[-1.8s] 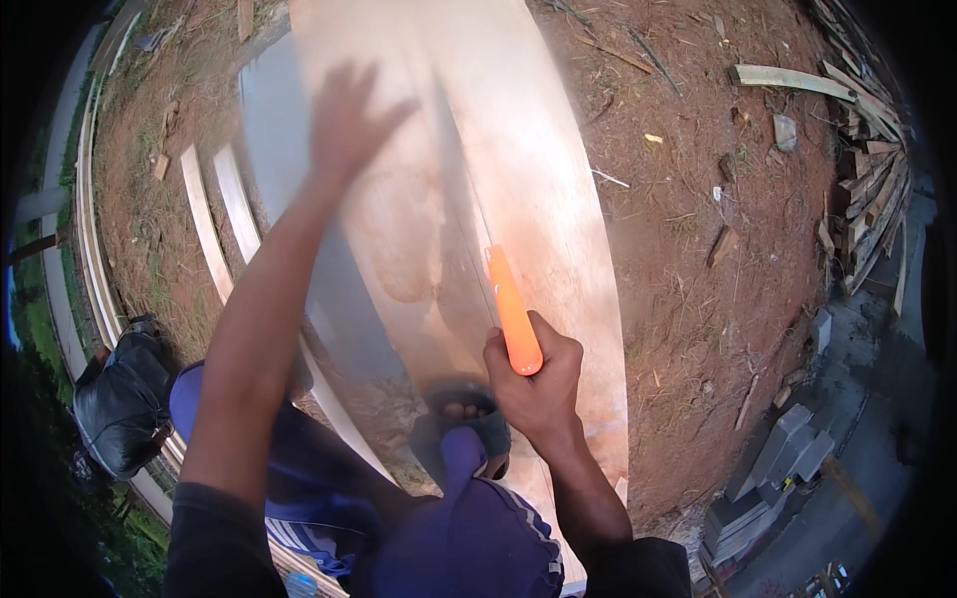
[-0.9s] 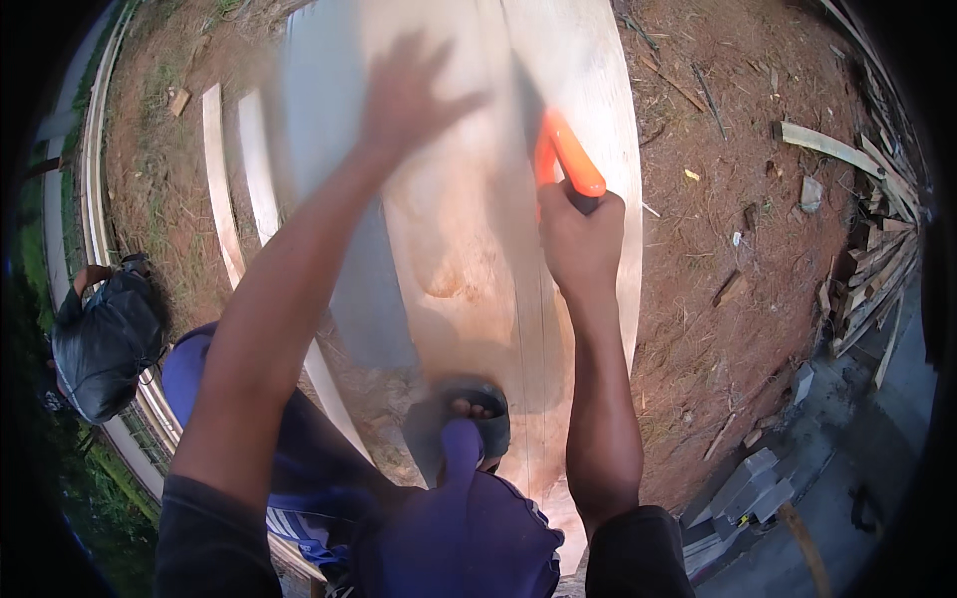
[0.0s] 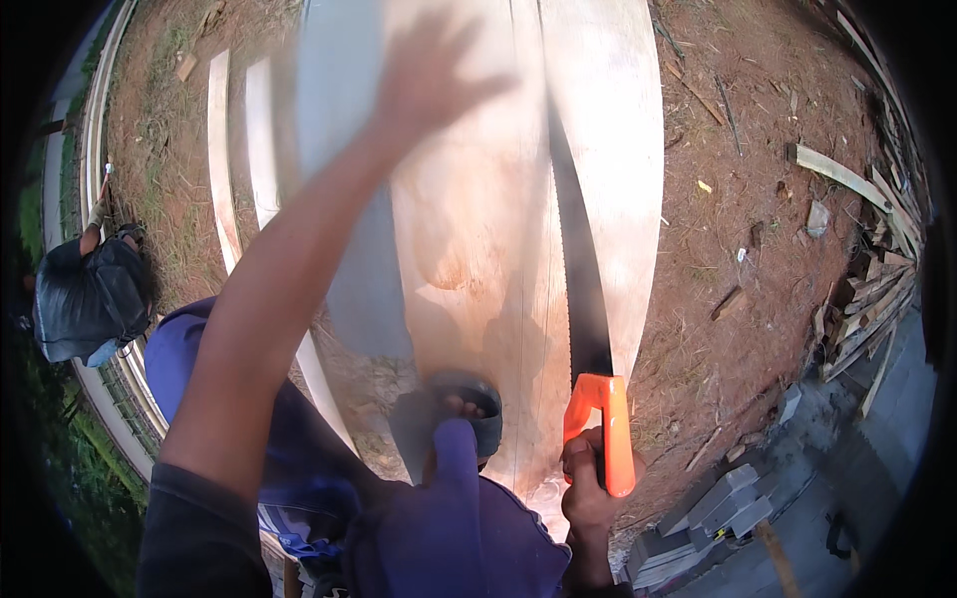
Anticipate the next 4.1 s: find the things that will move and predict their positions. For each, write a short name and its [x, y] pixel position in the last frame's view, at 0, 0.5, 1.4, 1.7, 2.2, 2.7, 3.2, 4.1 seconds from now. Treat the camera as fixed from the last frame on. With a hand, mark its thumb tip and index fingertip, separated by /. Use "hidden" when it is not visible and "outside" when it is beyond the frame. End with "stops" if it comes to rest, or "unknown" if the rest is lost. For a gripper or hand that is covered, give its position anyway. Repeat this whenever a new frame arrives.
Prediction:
hand saw with orange handle: [591, 336] [581, 304] [586, 133] [594, 383] [604, 380] [594, 331] [575, 269] [580, 140]
right hand: [576, 428]/[573, 425] [572, 407]/[568, 420] [573, 220]/[571, 245] [587, 479]/[578, 492] [587, 492]/[580, 501] [586, 447]/[582, 452] [567, 373]/[565, 389] [568, 227]/[567, 257]

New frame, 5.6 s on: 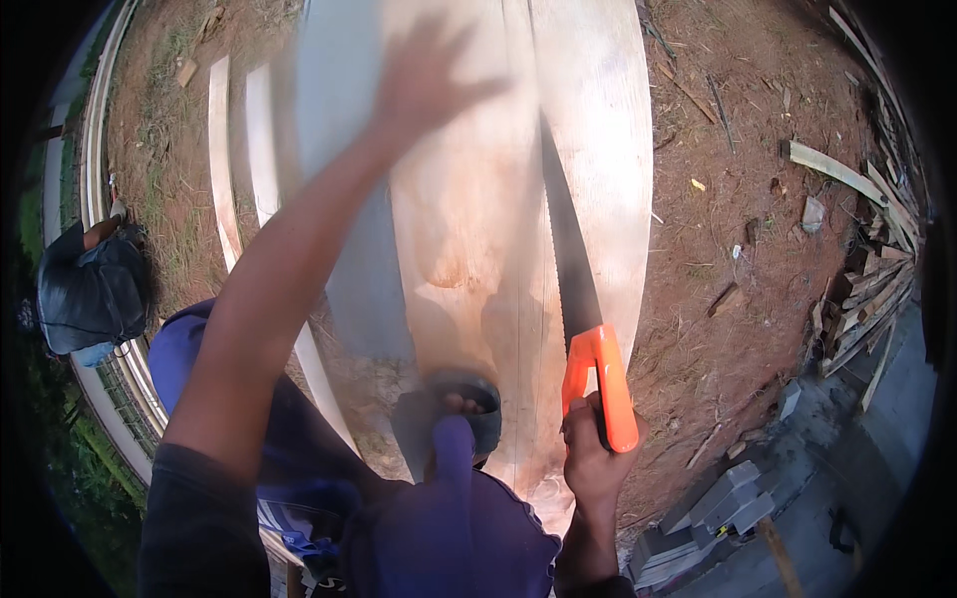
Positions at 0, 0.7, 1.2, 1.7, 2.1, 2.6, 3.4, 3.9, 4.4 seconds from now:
hand saw with orange handle: [579, 299] [579, 153] [571, 141] [562, 152] [582, 333] [577, 378] [572, 171] [572, 174] [569, 152]
right hand: [576, 404]/[570, 399] [567, 239]/[565, 268] [564, 207]/[568, 236] [549, 219]/[555, 241] [576, 439]/[571, 442] [564, 489]/[563, 478] [561, 240]/[560, 268] [559, 248]/[561, 273] [558, 232]/[562, 260]

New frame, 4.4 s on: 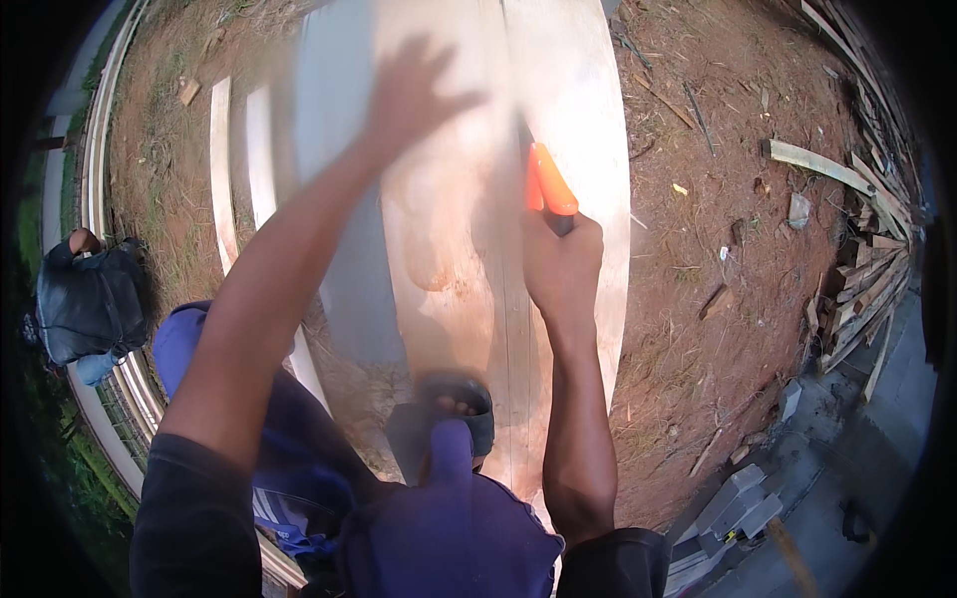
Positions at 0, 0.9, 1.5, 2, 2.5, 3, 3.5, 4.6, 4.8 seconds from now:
hand saw with orange handle: [538, 155] [535, 232] [545, 160] [540, 226] [540, 228] [542, 281] [550, 319] [547, 269] [542, 255]
right hand: [533, 231]/[537, 257] [540, 333]/[537, 334] [543, 228]/[546, 251] [532, 298]/[536, 317] [537, 322]/[538, 339] [550, 370]/[547, 380] [548, 409]/[546, 405] [547, 360]/[545, 371] [538, 335]/[539, 349]

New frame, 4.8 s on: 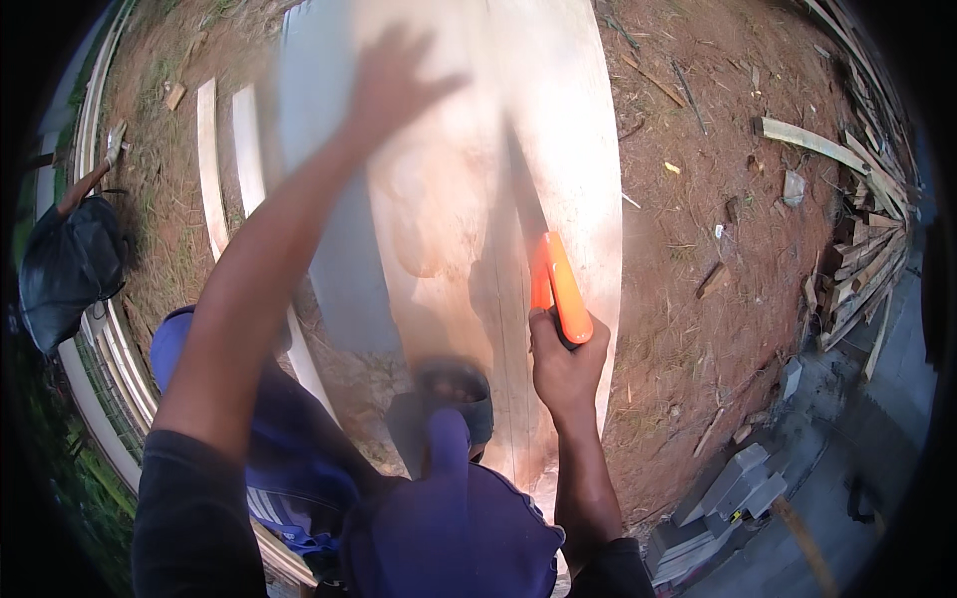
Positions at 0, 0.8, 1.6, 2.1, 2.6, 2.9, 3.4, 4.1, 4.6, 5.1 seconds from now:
hand saw with orange handle: [546, 238] [561, 346] [549, 268] [556, 239] [546, 213] [564, 344] [563, 369] [538, 184] [538, 210] [543, 240]
right hand: [542, 320]/[543, 334] [555, 426]/[553, 416] [540, 345]/[540, 359] [547, 318]/[548, 335] [547, 291]/[545, 306] [563, 427]/[560, 441] [557, 452]/[553, 451] [538, 271]/[540, 292] [537, 315]/[539, 331] [542, 344]/[541, 355]

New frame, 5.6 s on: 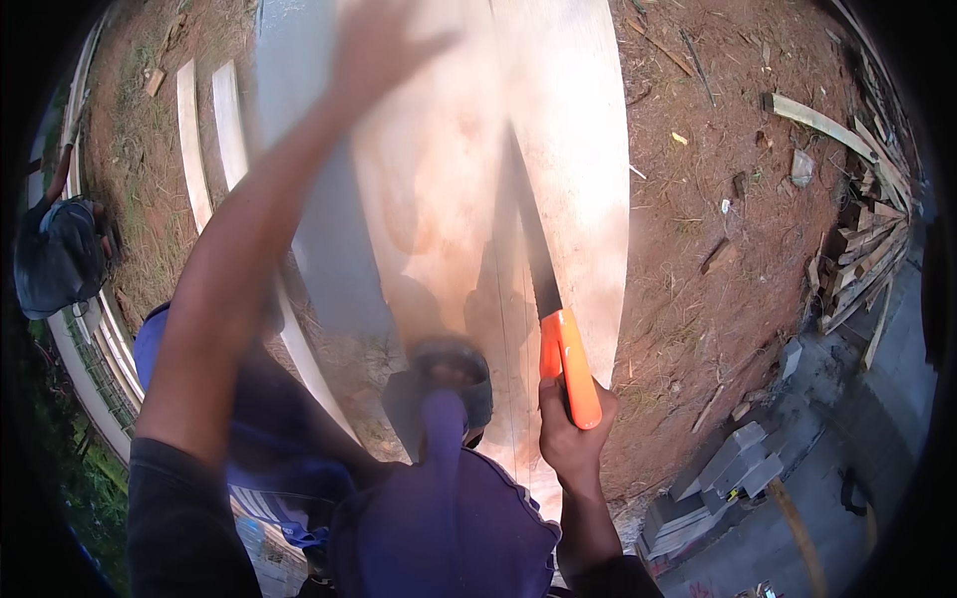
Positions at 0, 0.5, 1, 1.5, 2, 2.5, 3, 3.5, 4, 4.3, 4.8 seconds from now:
hand saw with orange handle: [547, 295] [559, 357] [574, 288] [468, 243] [464, 267] [475, 283] [624, 267] [667, 256] [672, 276] [550, 266] [522, 279]
left hand: [454, 38]/outside [446, 40]/outside [429, 24]/[419, 7] [466, 189]/[478, 197] [457, 224]/[466, 227] [474, 216]/[477, 235] [368, 193]/[376, 182] [359, 337]/[407, 293] [466, 454]/[500, 454] [443, 327]/[447, 309] [427, 176]/[414, 146]
right hand: [551, 386]/[550, 397] [550, 437]/[549, 436] [543, 384]/[552, 388] [464, 390]/[482, 381] [446, 390]/[476, 342] [456, 388]/[488, 342] [586, 389]/[604, 358] [620, 378]/[612, 373] [622, 382]/[617, 388] [537, 383]/[562, 334] [512, 385]/[537, 334]

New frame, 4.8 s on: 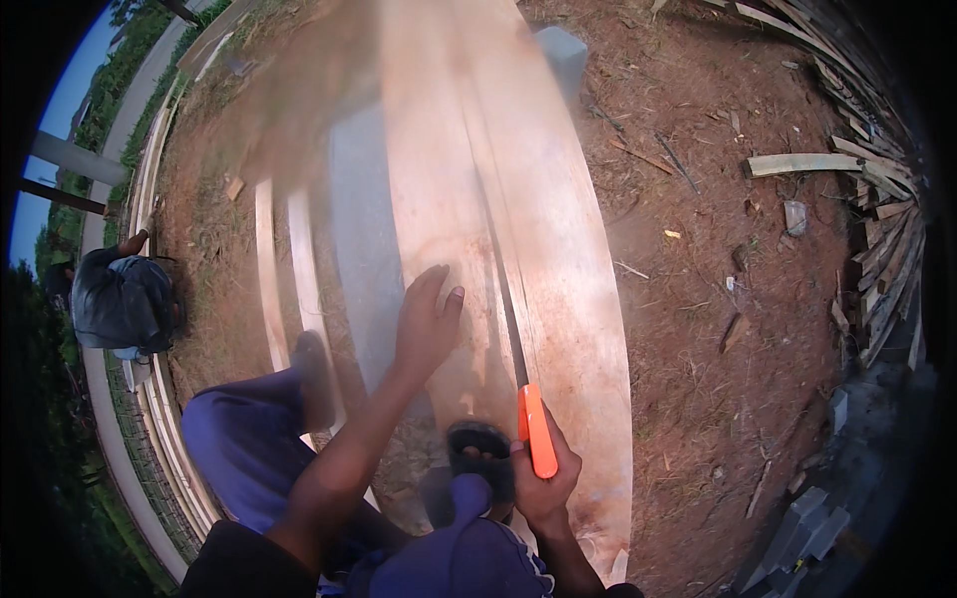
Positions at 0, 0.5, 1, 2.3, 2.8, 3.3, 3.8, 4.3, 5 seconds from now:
hand saw with orange handle: [523, 356] [510, 304] [521, 343] [491, 169] [492, 173] [493, 193] [491, 214] [497, 224] [491, 190]
left hand: [457, 291]/[447, 270] [453, 236]/[445, 207] [452, 234]/[444, 204] [472, 234]/[464, 204] [469, 234]/[463, 205] [468, 236]/[460, 206] stops
right hand: [521, 441]/[538, 397] [522, 380]/[531, 335] [533, 414]/[537, 369] [498, 228]/[499, 227] [495, 236]/[499, 216] [496, 267]/[500, 241] [495, 285]/[508, 247] [502, 293]/[511, 259] [500, 249]/[505, 229]

